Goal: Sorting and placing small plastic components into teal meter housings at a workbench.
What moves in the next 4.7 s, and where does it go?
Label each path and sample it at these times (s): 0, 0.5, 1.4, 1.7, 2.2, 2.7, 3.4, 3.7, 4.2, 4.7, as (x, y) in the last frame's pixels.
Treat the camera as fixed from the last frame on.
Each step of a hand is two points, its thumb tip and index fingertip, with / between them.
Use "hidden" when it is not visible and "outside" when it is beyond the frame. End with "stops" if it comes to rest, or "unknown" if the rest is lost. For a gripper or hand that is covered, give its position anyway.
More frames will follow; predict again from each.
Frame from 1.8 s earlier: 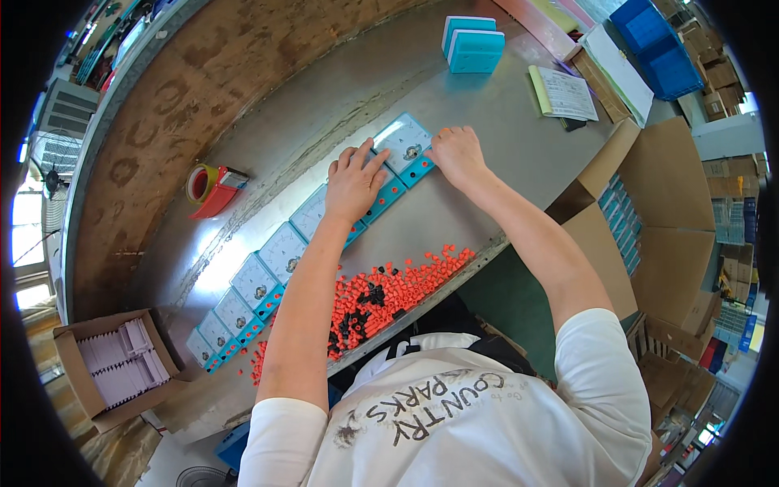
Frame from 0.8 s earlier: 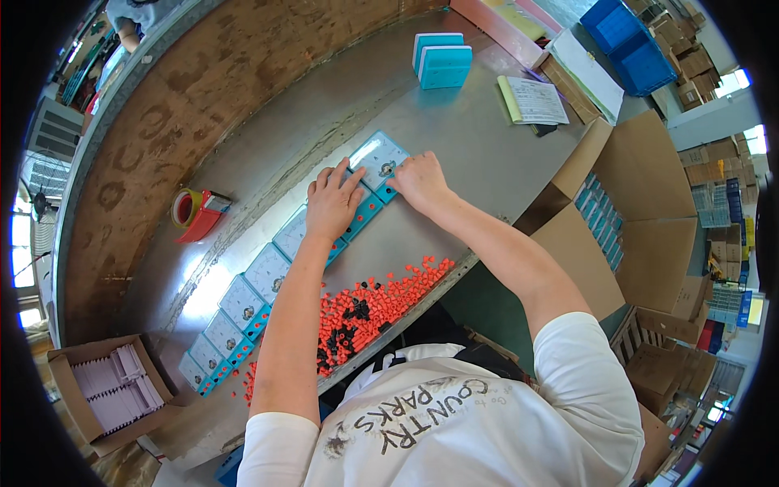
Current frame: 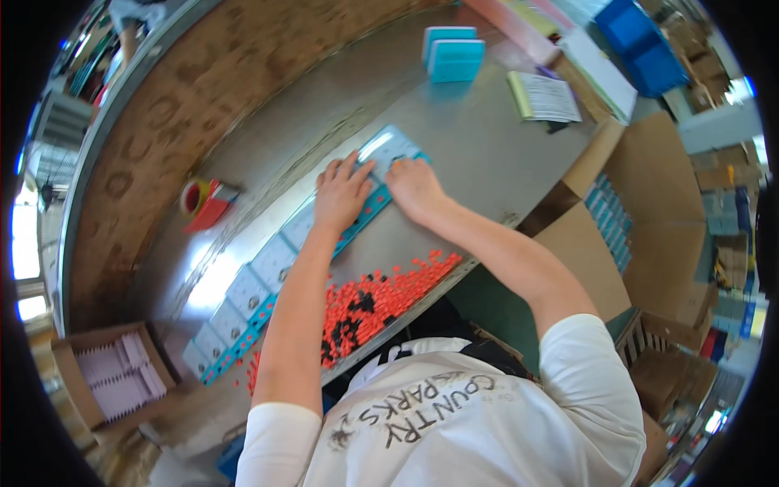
teal meter housing: (307, 229) (323, 227) (314, 232) stops
left hand: (368, 184)/(371, 164) (322, 229)/(318, 204) (330, 254)/(319, 255) (332, 258)/(325, 258) (310, 250)/(306, 227) stops
right hand: (398, 187)/(398, 183) (387, 191)/(405, 173) (363, 221)/(363, 213) (363, 212)/(369, 205) (344, 242)/(343, 236) (346, 232)/(353, 226) (344, 234)/(354, 231) (357, 223)/(357, 218) (365, 204)/(378, 204) (387, 197)/(392, 190)

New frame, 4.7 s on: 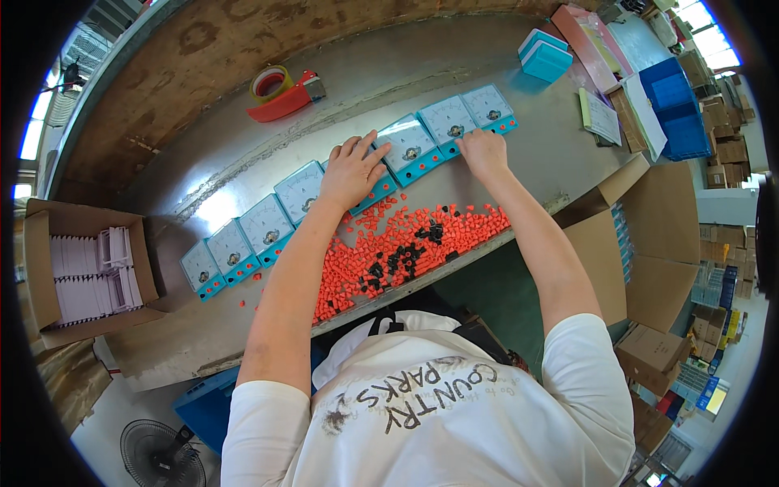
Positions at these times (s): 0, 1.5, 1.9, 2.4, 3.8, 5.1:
teal meter housing: (203, 270) (203, 270) (203, 270) (203, 270) (203, 270) (225, 250)
teal meter housing: (232, 252) (232, 252) (232, 252) (232, 252) (232, 252) (271, 223)
teal meter housing: (267, 228) (267, 228) (267, 228) (267, 228) (267, 228) (315, 196)
teal meter housing: (303, 194) (318, 201) (321, 201) (326, 197) (319, 195) (356, 169)
teal meter housing: (359, 177) (327, 196) stops
left hand: (381, 168)/(386, 147) (339, 191)/(344, 168) (335, 188)/(340, 168) (337, 187)/(342, 165) (330, 225)/(327, 221) (266, 221)/(258, 192)
right hand: (463, 149)/(468, 144) (364, 212)/(367, 194) (300, 263)/(305, 235) (300, 260)/(311, 228) (397, 175)/(408, 171) (358, 202)/(362, 191)

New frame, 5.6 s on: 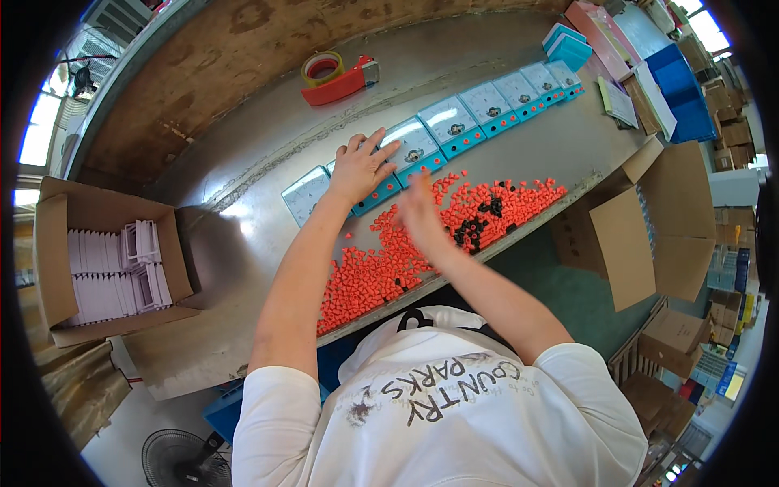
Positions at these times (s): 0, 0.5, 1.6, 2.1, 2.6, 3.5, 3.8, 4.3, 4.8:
teal meter housing: (309, 197) (309, 197) (313, 217) (308, 211) stops
bunch of white plastic frames: (140, 242) (140, 242) (140, 242) (140, 242) (140, 242) (139, 250) (148, 251) (240, 167) (386, 73)
stack of white plastic frames: (150, 287) (150, 287) (150, 287) (150, 287) (150, 287) (150, 287) (150, 297) (221, 237) (265, 179)
left hand: (390, 167)/(393, 145) (389, 166)/(392, 146) (346, 188)/(344, 161) (367, 205)/(355, 201) (372, 211)/(369, 199) (167, 255)/(142, 260) (167, 265)/(156, 263) (240, 203)/(232, 196) (360, 124)/(347, 118)
right hand: (405, 198)/(414, 175) (391, 209)/(401, 185) (331, 249)/(346, 219) (398, 197)/(401, 195) (406, 175)/(415, 168) (415, 172)/(422, 169) (443, 168)/(447, 167) (484, 130)/(485, 129) (534, 89)/(554, 76)

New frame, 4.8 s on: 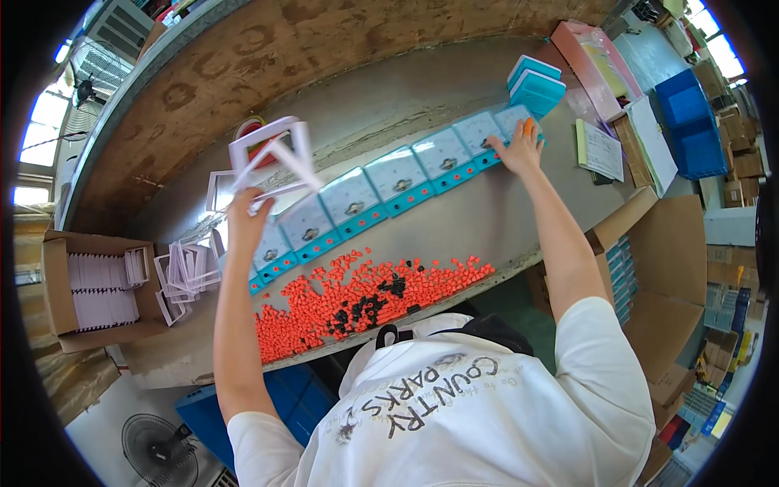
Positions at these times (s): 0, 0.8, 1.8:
bunch of white plastic frames: (275, 162) (418, 133) (437, 148)
left hand: (272, 201)/(262, 193) (347, 159)/(350, 146) (439, 216)/(451, 200)
right hand: (489, 138)/(521, 120) (460, 116)/(465, 111) (447, 139)/(443, 125)

